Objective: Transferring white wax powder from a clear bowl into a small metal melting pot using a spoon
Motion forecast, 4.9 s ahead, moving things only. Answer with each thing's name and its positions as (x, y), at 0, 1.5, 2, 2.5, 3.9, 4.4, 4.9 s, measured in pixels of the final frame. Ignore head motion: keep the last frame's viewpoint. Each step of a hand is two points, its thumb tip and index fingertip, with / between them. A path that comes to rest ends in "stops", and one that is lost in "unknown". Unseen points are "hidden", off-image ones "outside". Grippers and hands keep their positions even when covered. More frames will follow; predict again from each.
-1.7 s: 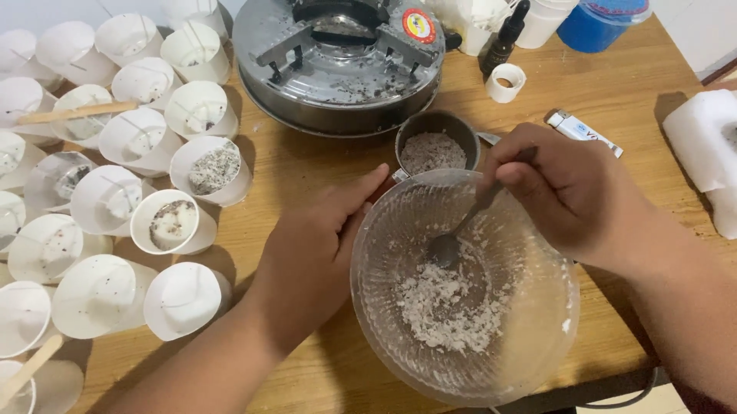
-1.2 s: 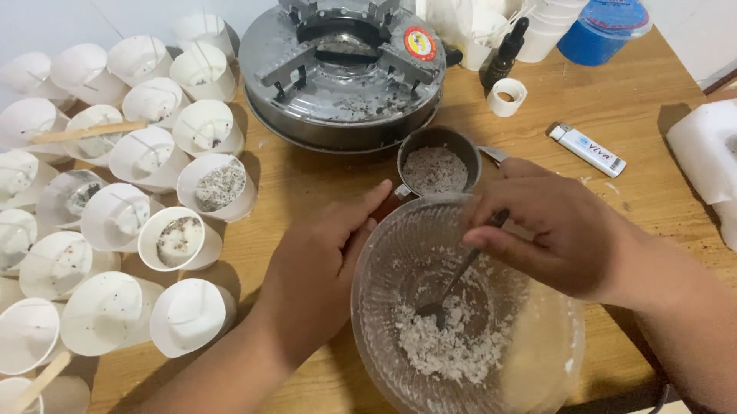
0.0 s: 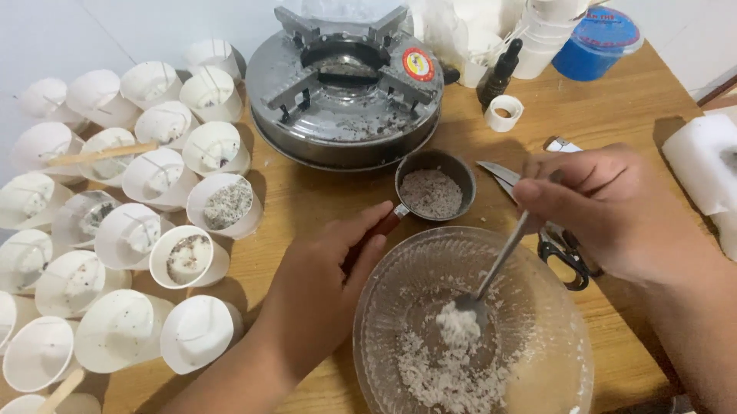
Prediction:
metal spoon: (502, 255) (472, 177) (472, 174) (478, 165) (487, 158) (478, 157) (470, 190)
right hand: (515, 189)/(523, 230) (517, 171)/(497, 178) (504, 138)/(497, 154) (517, 126)/(499, 144) (530, 131)/(513, 148) (513, 131)/(501, 139) (511, 176)/(484, 182)

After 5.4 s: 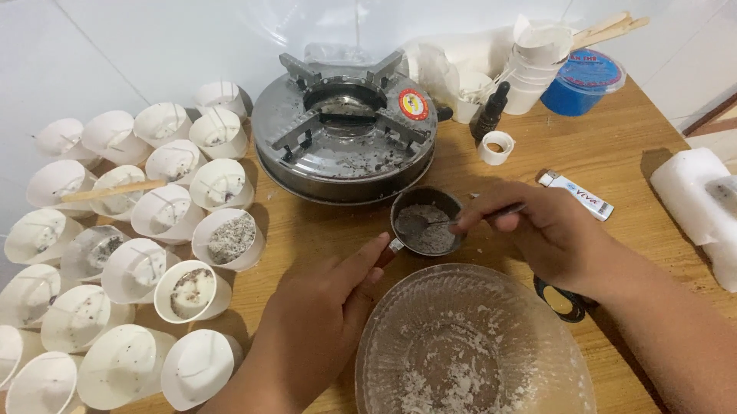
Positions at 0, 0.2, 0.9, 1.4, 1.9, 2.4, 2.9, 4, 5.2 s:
metal spoon: (453, 221) (453, 225) (448, 220) (458, 213) (455, 210) (449, 213) (451, 203) (447, 218) (443, 217)
right hand: (497, 206)/(465, 224) (488, 223)/(464, 236) (491, 237)/(456, 234) (502, 202)/(475, 221) (489, 195)/(472, 220) (475, 204)/(463, 224) (470, 192)/(457, 207) (468, 207)/(450, 222) (450, 228)/(435, 223)

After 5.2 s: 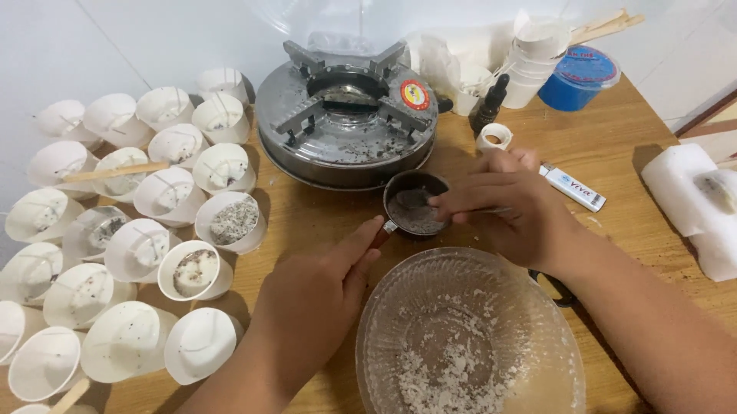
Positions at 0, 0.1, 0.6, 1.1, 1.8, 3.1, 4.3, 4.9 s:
metal spoon: (442, 204) (443, 203) (453, 196) (459, 195) (470, 185) (452, 199) (458, 189) (449, 198)
small metal pot with wooden handle: (418, 204) (418, 205) (419, 204) (417, 207) (424, 206) (417, 207) (422, 218) (424, 216)
left hand: (369, 257)/(378, 221) (370, 259)/(379, 221) (376, 261)/(380, 223) (376, 262)/(379, 237) (371, 248)/(385, 235) (345, 246)/(366, 224) (355, 250)/(368, 236) (360, 251)/(372, 236)
right hand: (448, 214)/(434, 209) (449, 218)/(438, 213) (465, 205)/(451, 207) (473, 186)/(450, 202) (503, 168)/(507, 155) (477, 183)/(463, 205) (475, 169)/(459, 159) (462, 183)/(492, 198)

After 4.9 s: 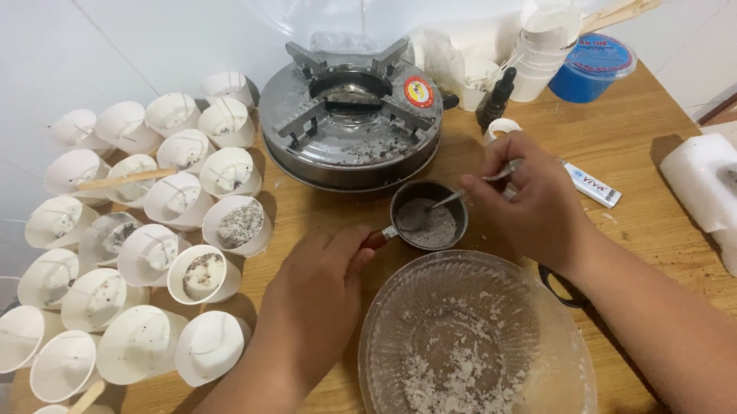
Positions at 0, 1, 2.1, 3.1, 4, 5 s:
metal spoon: (455, 195) (452, 206) (450, 215) (449, 222) (481, 182) (453, 225)
left hand: (364, 252)/(376, 236) (365, 254)/(376, 229) (364, 253)/(374, 229) (381, 262)/(381, 231) (384, 262)/(369, 219) (367, 267)/(381, 236)
right hand: (468, 180)/(499, 194) (458, 200)/(451, 218) (452, 217)/(443, 230) (468, 220)/(452, 222) (476, 186)/(493, 151) (483, 249)/(472, 242)

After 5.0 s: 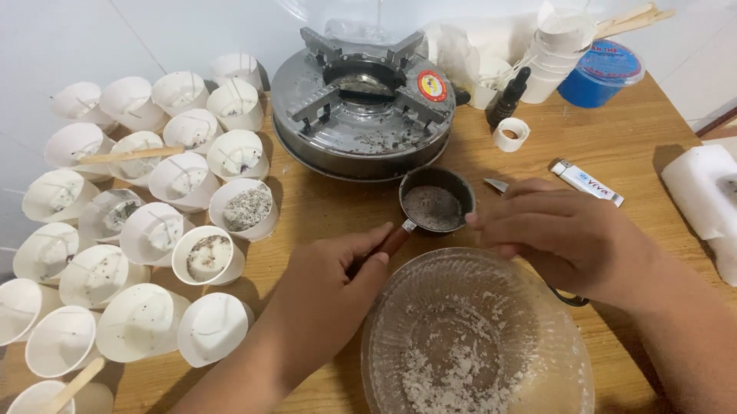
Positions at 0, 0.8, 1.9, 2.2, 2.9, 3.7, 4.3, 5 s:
metal spoon: (468, 219) (463, 210) (480, 205) (466, 209) (465, 210) (488, 188) (482, 182) (480, 181)
right hand: (497, 243)/(485, 236) (494, 228)/(476, 224) (532, 195)/(502, 213) (498, 221)/(476, 221) (489, 217)/(473, 211) (508, 162)/(491, 167) (504, 152)/(502, 169) (545, 141)/(511, 159)

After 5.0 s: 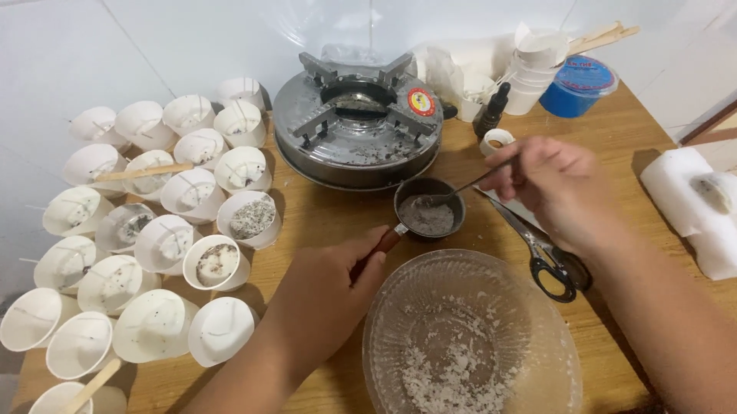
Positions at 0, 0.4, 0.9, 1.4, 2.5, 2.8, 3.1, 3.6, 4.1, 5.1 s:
metal spoon: (466, 186) (456, 214) (456, 213) (459, 205) (465, 195) (469, 195) (475, 189) (472, 192) (469, 195) (463, 193)
right hand: (522, 148)/(493, 165) (480, 226)/(460, 222) (475, 224)/(457, 225) (484, 199)/(469, 209) (484, 180)/(477, 196) (489, 178)/(482, 195) (501, 162)/(491, 187) (491, 167)/(480, 192) (474, 179)/(479, 164) (479, 172)/(470, 171)

